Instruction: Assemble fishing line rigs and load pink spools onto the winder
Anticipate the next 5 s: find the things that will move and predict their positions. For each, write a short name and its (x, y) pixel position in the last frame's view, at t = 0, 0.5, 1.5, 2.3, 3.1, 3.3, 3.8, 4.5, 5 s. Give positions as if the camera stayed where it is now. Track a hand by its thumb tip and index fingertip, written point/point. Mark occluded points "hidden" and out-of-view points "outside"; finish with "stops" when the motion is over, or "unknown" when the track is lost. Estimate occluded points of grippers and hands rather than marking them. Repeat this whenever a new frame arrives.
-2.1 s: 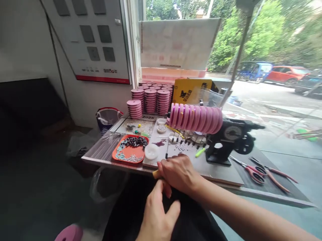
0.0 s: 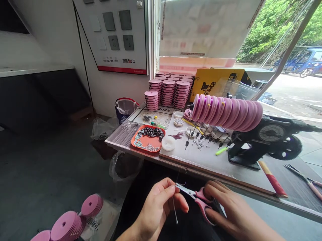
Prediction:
pink-handled scissors: (198, 198) (199, 199) hidden (201, 196) (199, 196) (199, 196) (232, 192) (299, 184) (299, 184)
thin metal needle: (175, 210) (173, 211) (170, 201) (170, 203) (172, 203) (172, 203) (174, 203) (179, 189) (185, 152)
fishing line rig with black beads and sinker: (176, 183) (176, 184) (176, 182) (177, 183) (177, 184) (178, 185) (178, 181) (180, 181) (193, 175)
left hand: (176, 184)/(177, 193) (177, 184)/(177, 194) (178, 183)/(180, 189) (178, 185)/(179, 192) (179, 184)/(179, 192) (180, 185)/(180, 193) (178, 183)/(180, 186) (183, 189)/(186, 190) (182, 153)/(185, 157)
right hand: (205, 206)/(206, 206) (205, 207)/(210, 210) unknown

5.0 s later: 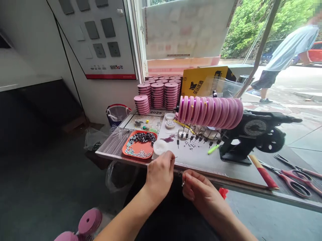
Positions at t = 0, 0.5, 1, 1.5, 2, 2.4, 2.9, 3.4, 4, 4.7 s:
thin metal needle: (175, 158) (173, 149) (170, 152) stops
fishing line rig with black beads and sinker: (183, 182) (184, 175) (178, 178) (178, 182) (178, 183) (177, 183) (176, 184) (175, 184) (174, 184) (176, 158)
left hand: (173, 159)/(176, 162) (175, 153)/(177, 151) (176, 179)/(177, 179) (176, 185)/(179, 191) (179, 185)/(181, 192) (178, 185)/(179, 191) (178, 185)/(180, 194) (175, 184)/(177, 192) (174, 186)/(177, 193) (178, 147)/(182, 154)
right hand: (187, 174)/(184, 180) (189, 169)/(185, 175) (183, 174)/(183, 184) (181, 174)/(185, 188) (180, 176)/(183, 188) (181, 177)/(180, 187) (180, 178)/(175, 181) (180, 179)/(175, 183) (178, 178)/(176, 184) (172, 189)/(175, 196)

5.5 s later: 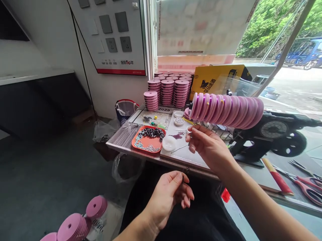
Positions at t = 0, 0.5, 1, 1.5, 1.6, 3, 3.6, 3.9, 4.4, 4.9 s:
left hand: (184, 172)/(188, 182) (185, 177)/(189, 183) (185, 186)/(189, 179) (184, 188)/(188, 181) (188, 189)/(192, 181) (190, 159)/(189, 170) (186, 167)/(187, 174) (184, 170)/(187, 176) (183, 173)/(184, 179) (182, 174)/(183, 179)
right hand: (192, 130)/(191, 132) (192, 129)/(191, 131) (194, 129)/(194, 130) (194, 128)/(194, 130) (193, 127)/(193, 132) (191, 132)/(192, 138) (185, 151)/(188, 159) stops

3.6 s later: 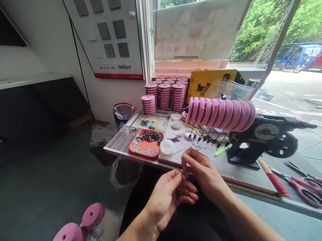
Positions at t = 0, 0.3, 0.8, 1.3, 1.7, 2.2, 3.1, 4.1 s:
fishing line rig with black beads and sinker: (182, 175) (181, 176) (180, 178) (180, 178) (179, 164) (179, 166) (179, 164) (192, 147)
left hand: (183, 172)/(185, 179) (182, 174)/(185, 180) (181, 178)/(182, 184) (180, 179)/(181, 184) (183, 162)/(186, 164) (183, 165)/(185, 166) (184, 165)/(186, 165) (186, 161)/(183, 156)
right hand: (182, 155)/(185, 163) (183, 155)/(184, 163) (183, 155)/(184, 163) (183, 154)/(184, 162) (183, 157)/(185, 164) (182, 158)/(184, 166) (183, 156)/(183, 163) (194, 137)/(196, 144)

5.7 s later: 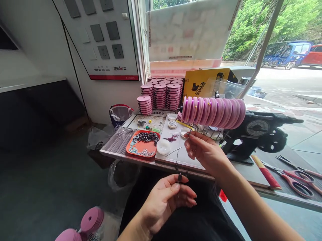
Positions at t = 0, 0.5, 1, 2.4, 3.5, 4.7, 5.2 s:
fishing line rig with black beads and sinker: (180, 176) (178, 175) (180, 178) (186, 151) (180, 167) (180, 169) (181, 158)
left hand: (184, 183)/(187, 182) (182, 185)/(186, 186) (183, 186)/(187, 195) (187, 152)/(185, 155) (183, 169)/(184, 173) (182, 169)/(186, 167) (186, 159)/(188, 161)
right hand: (190, 136)/(187, 138) (189, 135)/(187, 137) (190, 134)/(187, 137) (189, 131)/(190, 138) (182, 153)/(184, 160) stops

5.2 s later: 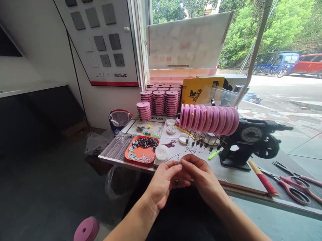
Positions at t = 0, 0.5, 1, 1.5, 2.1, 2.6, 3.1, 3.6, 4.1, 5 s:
fishing line rig with black beads and sinker: (179, 165) (182, 156) (192, 145) (184, 170) (182, 176) (184, 187) (184, 189) (193, 164) (191, 152) (183, 173)
left hand: (185, 166)/(186, 167) (183, 162)/(183, 162) (198, 146)/(200, 149) (189, 172)/(191, 184) (186, 183)/(189, 196) (188, 194)/(193, 189) (187, 200)/(193, 192) (196, 176)/(201, 166) (193, 148)/(193, 155) (188, 176)/(190, 182)
right hand: (183, 160)/(183, 166) (191, 143)/(189, 143) (194, 142)/(194, 146) (194, 137)/(189, 140) (194, 138)/(191, 140) (195, 136)/(192, 139) (194, 136)/(191, 139) (192, 133)/(191, 137) (192, 136)/(191, 140) (192, 136)/(194, 142)

